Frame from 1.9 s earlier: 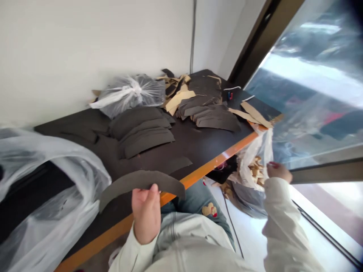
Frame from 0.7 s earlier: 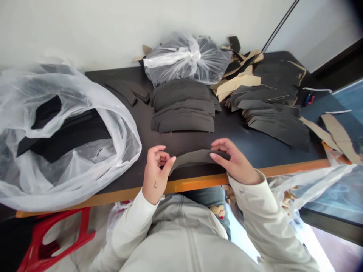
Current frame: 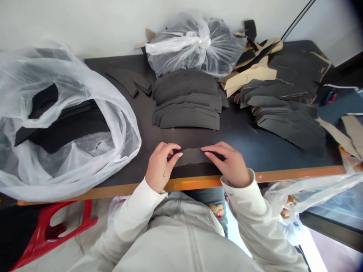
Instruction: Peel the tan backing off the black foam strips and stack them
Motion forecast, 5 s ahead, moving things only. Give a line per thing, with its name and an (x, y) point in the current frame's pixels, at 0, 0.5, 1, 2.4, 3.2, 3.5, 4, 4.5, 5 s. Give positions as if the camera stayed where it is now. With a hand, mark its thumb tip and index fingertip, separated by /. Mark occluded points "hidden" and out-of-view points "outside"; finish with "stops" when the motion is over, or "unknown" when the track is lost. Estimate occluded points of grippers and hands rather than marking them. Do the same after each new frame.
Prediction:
black foam strip: (192, 156) (190, 156) (191, 156) (187, 158) (196, 158) (203, 157) (211, 159) stops
left hand: (180, 153)/(181, 149) (180, 152)/(183, 150) (180, 152)/(183, 150) (170, 163)/(164, 153) (193, 188)/(193, 156) (205, 195)/(201, 154) (210, 197)/(207, 155) (210, 194)/(209, 156) (210, 194)/(209, 156)
right hand: (207, 152)/(202, 149) (207, 153)/(200, 150) (207, 152)/(200, 150) (207, 153)/(201, 150) (206, 152)/(201, 150) (209, 150)/(206, 142) (224, 152)/(227, 156) (225, 156)/(229, 164) (224, 156)/(230, 164)

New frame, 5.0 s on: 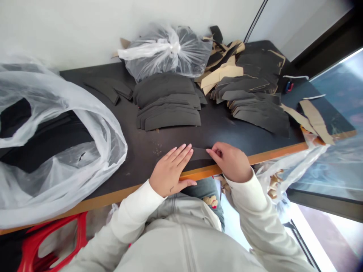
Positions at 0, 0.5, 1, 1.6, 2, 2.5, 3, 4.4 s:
black foam strip: (196, 154) (187, 155) (175, 156) (184, 154) (170, 158) (171, 164) (168, 166) (185, 157)
left hand: (198, 186)/(194, 151) (181, 171)/(184, 146) (153, 169)/(155, 165) (153, 170)/(155, 164) (153, 170)/(156, 164) (161, 165)/(160, 162) (156, 171)/(153, 168) (145, 196)/(151, 186)
right hand: (207, 149)/(214, 156) (189, 168)/(191, 146) (184, 168)/(185, 151) (162, 170)/(160, 171) (166, 162)/(167, 162) (170, 167)/(171, 167) (168, 164)/(164, 163) (166, 181)/(155, 169)

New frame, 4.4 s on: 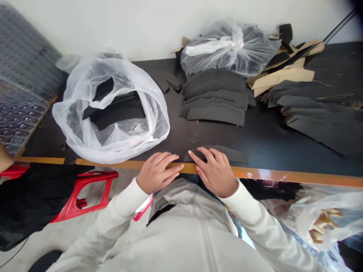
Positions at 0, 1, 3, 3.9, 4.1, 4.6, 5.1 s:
black foam strip: (218, 151) (219, 150) (179, 117) (157, 67) stops
black foam strip: hidden hidden hidden hidden (292, 135) (304, 142) (293, 150)
curved black base piece: hidden hidden hidden (217, 117) (214, 117) (210, 131) (211, 138)
curved black base piece: hidden hidden hidden (223, 110) (222, 109) (218, 121) (218, 128)
left hand: (178, 171)/(184, 164) (182, 162)/(183, 161) (149, 118)/(165, 103) (204, 116)/(214, 111) (206, 115)/(218, 109) (202, 129)/(210, 124) (206, 140)/(211, 133)
right hand: (197, 166)/(190, 152) (195, 165)/(191, 151) (253, 150)/(257, 133) (264, 145)/(261, 136) (292, 142)/(287, 135) (301, 154)/(309, 144) (303, 159)/(299, 155)

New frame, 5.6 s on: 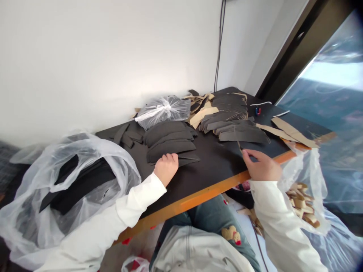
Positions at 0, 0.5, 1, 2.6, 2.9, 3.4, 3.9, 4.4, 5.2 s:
black foam strip: (240, 149) (210, 168) (183, 185) (164, 186) (172, 195) (194, 195) (181, 181) stops
tan backing paper: hidden (203, 154) (196, 190) (343, 176) hidden hidden hidden hidden hidden
curved black base piece: (178, 162) (185, 175) stops
left hand: (172, 162)/(173, 160) (199, 192)/(193, 183) (183, 183)/(183, 184) (170, 185)/(159, 174) (176, 187)/(167, 186) (176, 197)/(177, 196) (169, 185)/(164, 184) (168, 182)/(168, 181) (169, 182)/(170, 182)
right hand: (247, 151)/(246, 149) (216, 173)/(212, 171) (200, 178)/(198, 178) (336, 172)/(308, 164) unknown

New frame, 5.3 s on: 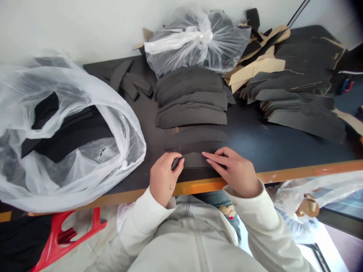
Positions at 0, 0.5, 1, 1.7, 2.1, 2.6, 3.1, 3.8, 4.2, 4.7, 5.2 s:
black foam strip: (194, 159) (189, 161) (189, 161) (191, 161) (203, 162) (205, 162) (208, 163) (206, 164) (209, 166) stops
left hand: (181, 160)/(182, 158) (170, 160)/(166, 167) (170, 164)/(166, 173) (181, 168)/(183, 159) (201, 197)/(199, 159) (202, 191)/(203, 162) (208, 170)/(210, 157) (203, 172)/(208, 148) (215, 198)/(209, 155) (215, 195)/(217, 161) unknown
right hand: (211, 158)/(203, 153) (212, 160)/(200, 154) (212, 159)/(200, 153) (210, 160)/(200, 153) (216, 159)/(216, 143) (229, 163)/(235, 160) (226, 165)/(235, 163) (228, 169)/(236, 170) (228, 169)/(234, 172) (231, 170)/(231, 172) (233, 170)/(240, 174)

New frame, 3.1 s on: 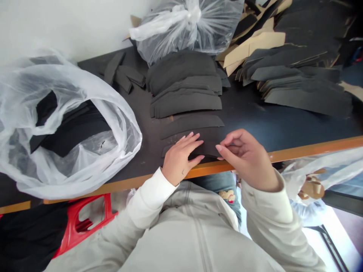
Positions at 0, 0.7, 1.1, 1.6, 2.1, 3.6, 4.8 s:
black foam strip: (201, 147) (200, 149) (202, 150) (204, 152) (205, 152) (191, 159) (123, 84)
left hand: (203, 155)/(204, 142) (197, 157)/(201, 133) (210, 180)/(204, 141) (210, 178)/(211, 146) unknown
right hand: (217, 146)/(227, 145) (222, 152)/(230, 153) (223, 153)/(229, 155) (225, 153)/(226, 156) (228, 154)/(235, 157) (204, 167)/(202, 155) (205, 150)/(207, 137)

